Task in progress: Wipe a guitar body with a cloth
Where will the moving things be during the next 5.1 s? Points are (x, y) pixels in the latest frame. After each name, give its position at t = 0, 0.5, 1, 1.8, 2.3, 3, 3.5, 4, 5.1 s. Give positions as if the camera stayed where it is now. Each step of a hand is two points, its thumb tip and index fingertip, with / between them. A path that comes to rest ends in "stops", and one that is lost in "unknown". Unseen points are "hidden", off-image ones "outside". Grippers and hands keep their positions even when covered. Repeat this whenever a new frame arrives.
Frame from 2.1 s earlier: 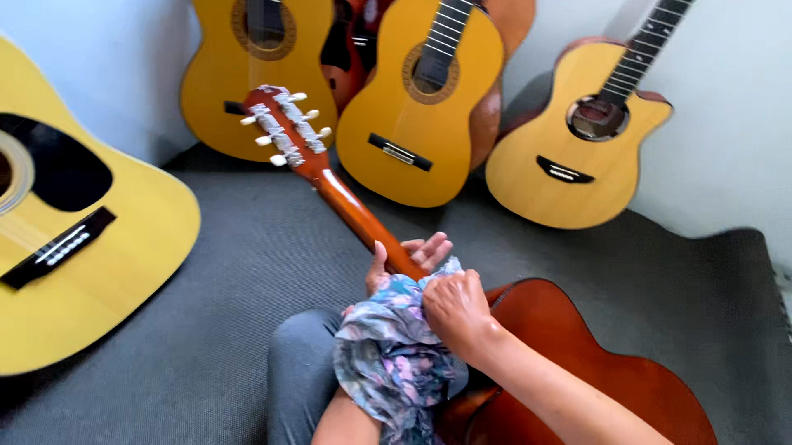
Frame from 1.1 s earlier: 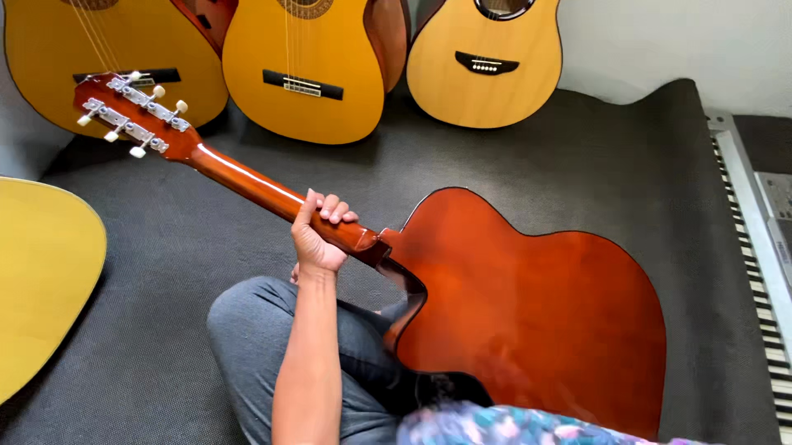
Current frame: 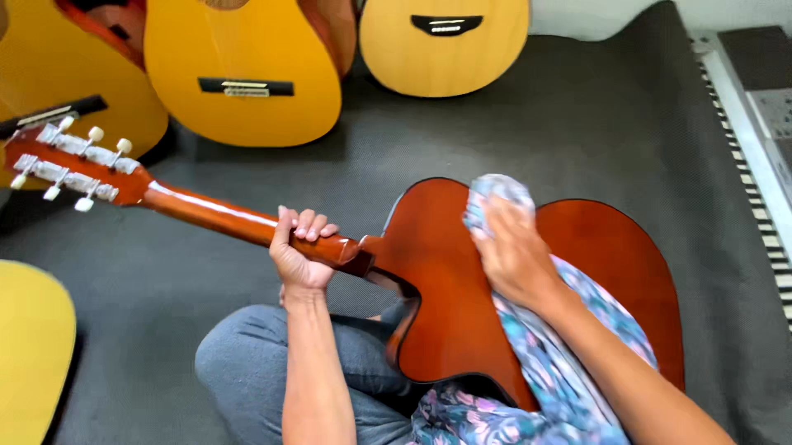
reddish-brown cutaway acoustic guitar: (483, 293) (488, 287) (477, 287) (450, 287) (441, 284) (437, 289) (441, 280) (460, 282) (465, 291)
blue and purple floral cloth: (544, 346) (530, 368) (504, 354) (573, 385) (558, 380) (574, 434) (580, 419) outside (536, 403)
left hand: (283, 209)/(291, 230) (279, 215)/(291, 231) (280, 222)/(292, 238) (289, 229)/(295, 244) (285, 227)/(294, 244) (282, 223)/(294, 241) (281, 227)/(290, 242) (276, 227)/(290, 242) (271, 228)/(286, 247)
right hand: (473, 238)/(474, 205) (404, 300)/(392, 261) (394, 239)/(390, 213) (602, 225)/(609, 202) (507, 238)/(506, 205) (568, 376)/(569, 337) (544, 315)/(542, 282) (611, 333)/(618, 297) (416, 377)/(395, 344)

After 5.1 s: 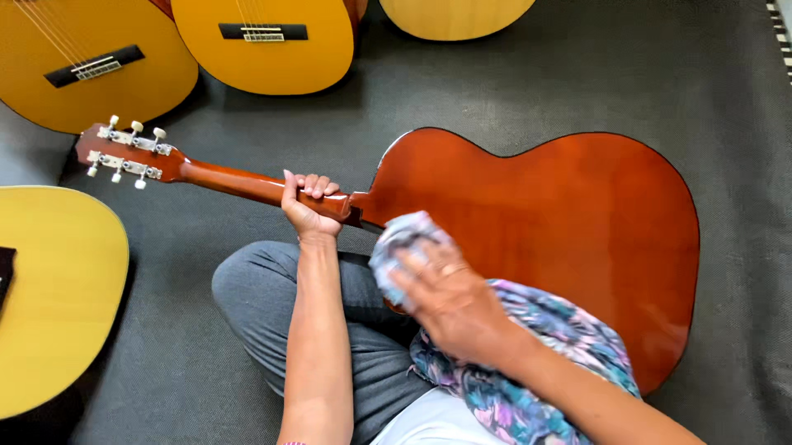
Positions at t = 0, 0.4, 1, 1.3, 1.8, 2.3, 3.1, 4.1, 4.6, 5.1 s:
reddish-brown cutaway acoustic guitar: (476, 235) (487, 235) (486, 231) (487, 230) (488, 232) (478, 237) (462, 238) stops
blue and purple floral cloth: (526, 334) (530, 350) (469, 314) (472, 307) (502, 308) (505, 301) (528, 318) (594, 366) (596, 333) (565, 377)
right hand: (412, 304)/(393, 273) (456, 329)/(429, 297) (352, 224)/(333, 194) (372, 201)/(354, 173) (423, 204)/(418, 164) (413, 170)/(408, 139) (447, 217)/(445, 174) (598, 264)/(608, 225) (592, 193)/(599, 155) (563, 333)/(569, 287)

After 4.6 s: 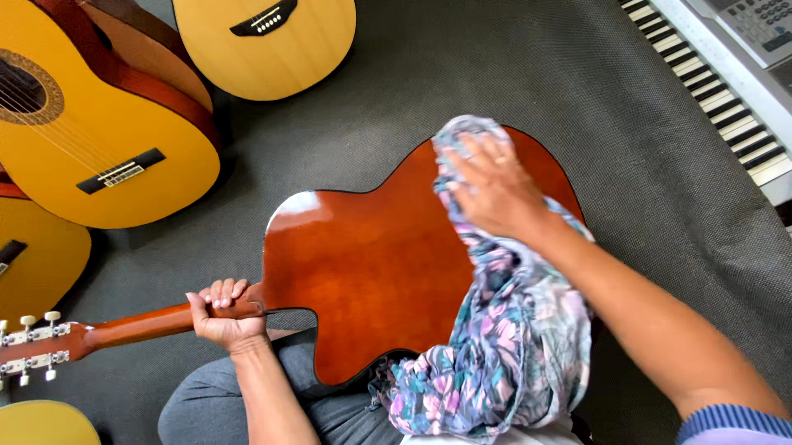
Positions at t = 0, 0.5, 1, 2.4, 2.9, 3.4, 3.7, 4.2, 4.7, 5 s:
reddish-brown cutaway acoustic guitar: (375, 269) (379, 272) (374, 264) (395, 264) (383, 266) (381, 265) (382, 263) (390, 261) (395, 266) (391, 268)
blue and purple floral cloth: (514, 315) (495, 377) (500, 390) (402, 416) (375, 368) (354, 351) (382, 326) (357, 348) (436, 320) (488, 300)
right hand: (452, 190)/(441, 155) (481, 333)/(463, 290) (444, 337)/(425, 305) (349, 390)/(315, 376) (290, 321)/(254, 301) (258, 287)/(237, 267) (302, 243)/(290, 211) (268, 301)/(238, 273) (379, 225)/(362, 193) (463, 165)/(460, 136)

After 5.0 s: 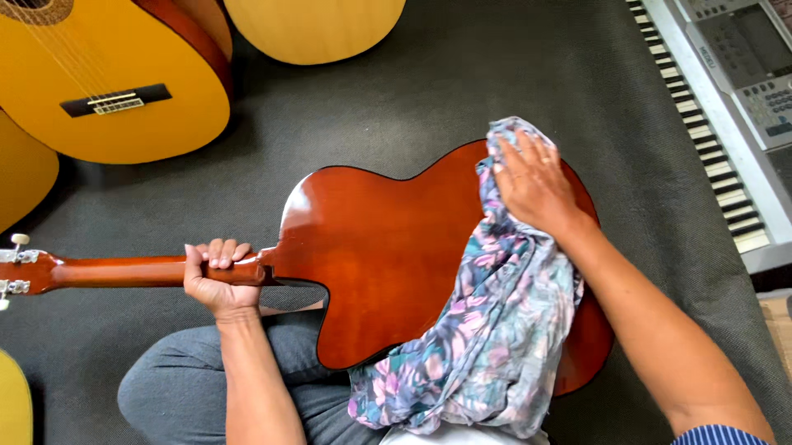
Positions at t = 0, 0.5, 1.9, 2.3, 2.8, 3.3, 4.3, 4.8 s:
reddish-brown cutaway acoustic guitar: (398, 260) (395, 270) (383, 265) (382, 264) (391, 267) (394, 259) (389, 268) (378, 277)
blue and purple floral cloth: (495, 309) (511, 363) (481, 391) (508, 349) (484, 405) (447, 399) (363, 427) (379, 385)
left hand: (189, 246)/(203, 262) (181, 249)/(196, 267) (181, 252)/(196, 270) (182, 253)/(196, 272) (180, 253)/(195, 271) (184, 254)/(196, 267) (173, 253)/(191, 268) (169, 253)/(187, 270)
right hand: (498, 171)/(500, 142) (517, 274)/(521, 228) (452, 335)/(440, 292) (503, 237)/(499, 194) (500, 378)/(494, 331) (418, 345)/(401, 305) (310, 400)/(277, 387) (359, 313)/(327, 283)

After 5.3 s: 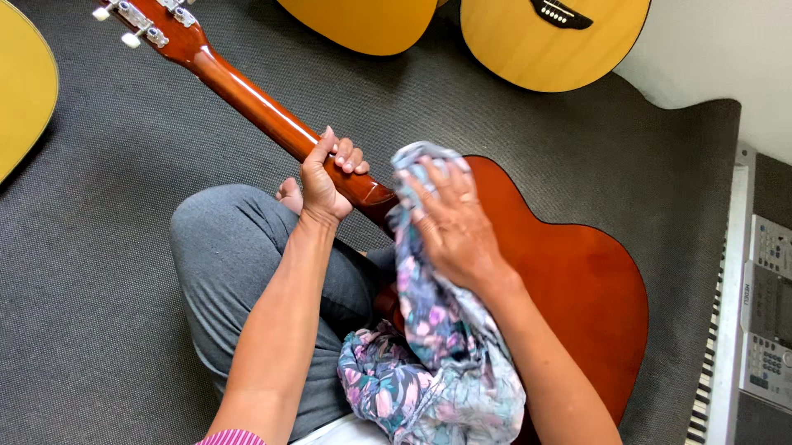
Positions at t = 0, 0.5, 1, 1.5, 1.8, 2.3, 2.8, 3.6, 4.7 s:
reddish-brown cutaway acoustic guitar: (489, 272) (488, 274) (487, 282) (473, 278) (471, 277) (457, 276) (463, 278) (444, 263) (442, 260)
blue and purple floral cloth: (436, 328) (445, 338) (451, 325) (514, 368) (525, 391) (516, 384) (538, 400) (517, 363) outside
left hand: (331, 128)/(333, 152) (334, 126)/(333, 150) (333, 136)/(332, 158) (337, 138)/(334, 159) (337, 137)/(335, 157) (334, 140)/(331, 160) (348, 141)/(345, 164) (338, 142)/(338, 164) (331, 144)/(329, 162)
right hand: (415, 213)/(402, 176) (446, 251)/(439, 208) (437, 190)/(441, 153) (569, 259)/(579, 233) (619, 305)/(636, 285) (513, 297)/(528, 257) (613, 318)/(634, 292) (578, 263)/(596, 233) (543, 380)/(559, 342)

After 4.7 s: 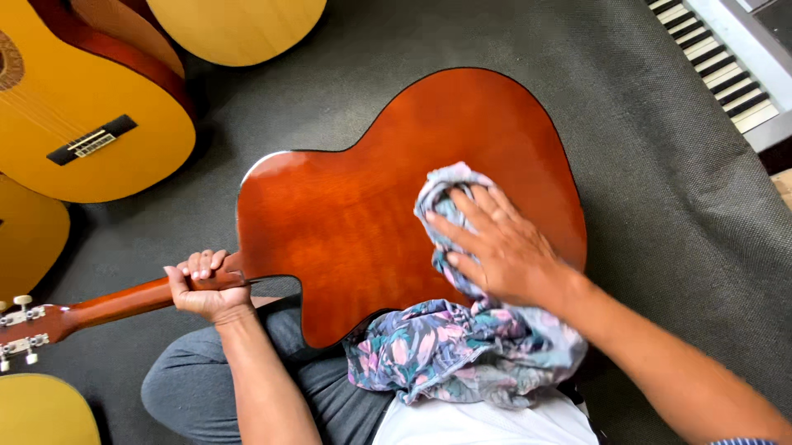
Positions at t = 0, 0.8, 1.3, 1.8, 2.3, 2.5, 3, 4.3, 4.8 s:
reddish-brown cutaway acoustic guitar: (355, 232) (375, 226) (376, 221) (375, 215) (373, 216) (374, 217) (379, 221) (366, 241) (363, 237)
blue and purple floral cloth: (470, 324) (451, 339) (357, 367) (340, 340) (339, 293) (357, 283) (448, 256) (459, 325) (406, 335)
right hand: (447, 256)/(429, 217) (476, 313)/(453, 269) (330, 344)/(295, 315) (266, 293)/(229, 264) (250, 220)/(226, 196) (284, 196)/(265, 168) (417, 126)/(416, 98) (486, 301)/(483, 248) (409, 308)/(391, 258)

